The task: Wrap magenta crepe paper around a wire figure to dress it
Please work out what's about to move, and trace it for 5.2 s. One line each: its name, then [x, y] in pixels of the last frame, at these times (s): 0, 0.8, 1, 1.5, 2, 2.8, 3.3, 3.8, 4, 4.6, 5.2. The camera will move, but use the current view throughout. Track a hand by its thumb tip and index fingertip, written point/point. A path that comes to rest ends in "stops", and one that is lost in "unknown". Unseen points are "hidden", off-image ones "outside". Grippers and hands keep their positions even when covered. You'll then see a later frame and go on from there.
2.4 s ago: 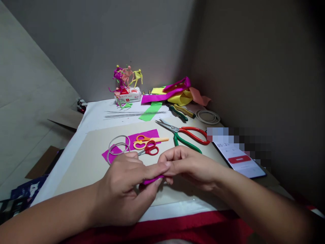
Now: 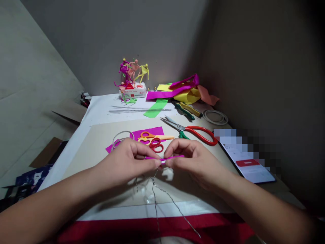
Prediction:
wire figure with magenta paper wrapping: [155, 175] [155, 172] [157, 170] [159, 169] [163, 171] [164, 173] [164, 173] [163, 173] [164, 173] [164, 174] [160, 174]
left hand: [161, 163]/[163, 167] [161, 161]/[161, 162] [162, 159]/[159, 160] [161, 155]/[160, 157] [163, 158]/[161, 162] [164, 159]/[161, 163] [165, 160]/[162, 165] [164, 160]/[162, 163] [164, 160]/[161, 164] [166, 161]/[163, 164] [166, 161]/[164, 163]
right hand: [166, 164]/[168, 158] [165, 157]/[167, 148] [165, 154]/[168, 146] [169, 149]/[167, 150] [168, 152]/[166, 155] [170, 154]/[166, 158] [170, 154]/[167, 159] [171, 153]/[168, 157] [171, 153]/[168, 157] [171, 153]/[168, 158] [172, 150]/[168, 152]

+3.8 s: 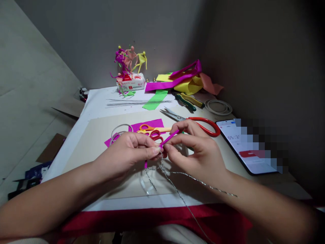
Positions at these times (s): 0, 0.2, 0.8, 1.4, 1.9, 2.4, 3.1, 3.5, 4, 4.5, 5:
left hand: [163, 152]/[160, 155] [163, 151]/[160, 155] [164, 153]/[161, 156] [164, 152]/[163, 155] [164, 156]/[162, 163] [162, 157]/[162, 159] [162, 150]/[161, 151] [162, 150]/[161, 153] [164, 152]/[163, 154] [163, 151]/[162, 153] [163, 150]/[167, 151]
right hand: [170, 144]/[166, 149] [170, 145]/[167, 148] [170, 145]/[167, 150] [171, 141]/[166, 143] [167, 145]/[166, 149] [162, 150]/[161, 143] [167, 146]/[164, 148] [167, 148]/[164, 151] [168, 148]/[167, 153] [168, 148]/[164, 151] [179, 134]/[176, 135]

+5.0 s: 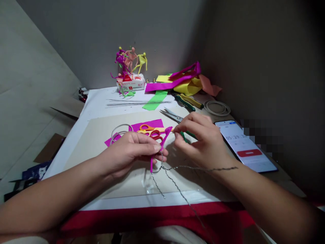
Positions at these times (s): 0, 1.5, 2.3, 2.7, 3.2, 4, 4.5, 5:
wire figure with magenta paper wrapping: [161, 164] [158, 161] [156, 161] [157, 161] [157, 163] [152, 167] [152, 154] [154, 155]
left hand: [164, 149]/[167, 150] [163, 148]/[167, 150] [163, 149]/[163, 156] [164, 151]/[166, 153] [163, 157]/[164, 156] [160, 158]/[162, 163] [157, 143]/[159, 147] [155, 146]/[158, 148]
right hand: [179, 133]/[176, 135] [167, 141]/[163, 141] [169, 147]/[163, 147] [165, 144]/[164, 148] [163, 147]/[167, 152] [167, 150]/[168, 156] [171, 141]/[163, 141] [171, 133]/[173, 149]

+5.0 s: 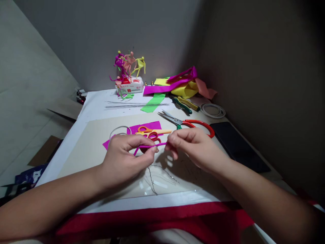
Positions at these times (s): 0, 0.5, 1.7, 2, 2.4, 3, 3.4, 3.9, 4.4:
wire figure with magenta paper wrapping: [151, 156] [152, 156] [153, 159] [150, 166] [141, 158] [127, 146] [124, 142] [121, 146] [124, 152]
small red-handled scissors: [153, 138] [153, 138] [153, 138] [153, 138] [153, 138] [152, 148] [160, 147] [161, 139] [158, 150]
left hand: [153, 148]/[155, 149] [154, 149]/[157, 151] [157, 149]/[159, 154] [161, 149]/[163, 158] [150, 135]/[151, 145] [138, 126]/[138, 133] [131, 118]/[132, 124] [131, 121]/[132, 128] [136, 129]/[136, 137]
right hand: [168, 135]/[170, 150] [164, 146]/[162, 149] [167, 136]/[170, 141] [163, 141]/[166, 146] [164, 136]/[158, 135] [159, 148]/[158, 149] [168, 147]/[167, 147] [158, 150]/[165, 151] [153, 164]/[166, 165]

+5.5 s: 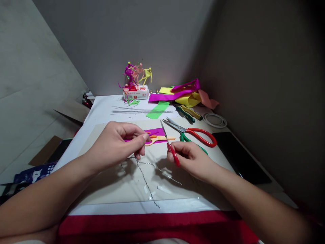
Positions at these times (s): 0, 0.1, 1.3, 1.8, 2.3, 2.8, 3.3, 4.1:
wire figure with magenta paper wrapping: [137, 159] [137, 159] [154, 155] [159, 151] [160, 154] [152, 151] [157, 135] [153, 144]
small red-handled scissors: [171, 148] [167, 152] [163, 161] stops
left hand: [149, 137]/[147, 148] [149, 137]/[147, 147] [163, 157]/[169, 153] [152, 152]/[166, 151] [149, 154]/[161, 148] [156, 163]/[167, 158] [128, 135]/[129, 135] unknown
right hand: [164, 157]/[174, 165] [164, 161]/[172, 165] [180, 149]/[174, 148] [178, 145]/[173, 146] [178, 144]/[173, 145] [176, 144]/[173, 144] [175, 130]/[174, 132] [161, 136]/[159, 135]

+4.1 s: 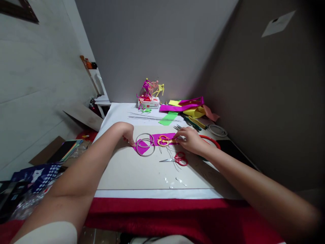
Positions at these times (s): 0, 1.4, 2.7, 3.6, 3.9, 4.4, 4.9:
small red-handled scissors: [177, 160] [177, 160] [177, 160] [177, 160] [178, 157] [182, 174] [182, 173]
small magenta crepe paper square: hidden [138, 178] [171, 181] [175, 170] stops
right hand: [176, 138]/[174, 138] [146, 193]/[139, 190] [175, 196]/[167, 190] [190, 166]/[184, 164] [189, 163]/[186, 164] [203, 186]/[194, 187] [203, 184]/[194, 183]

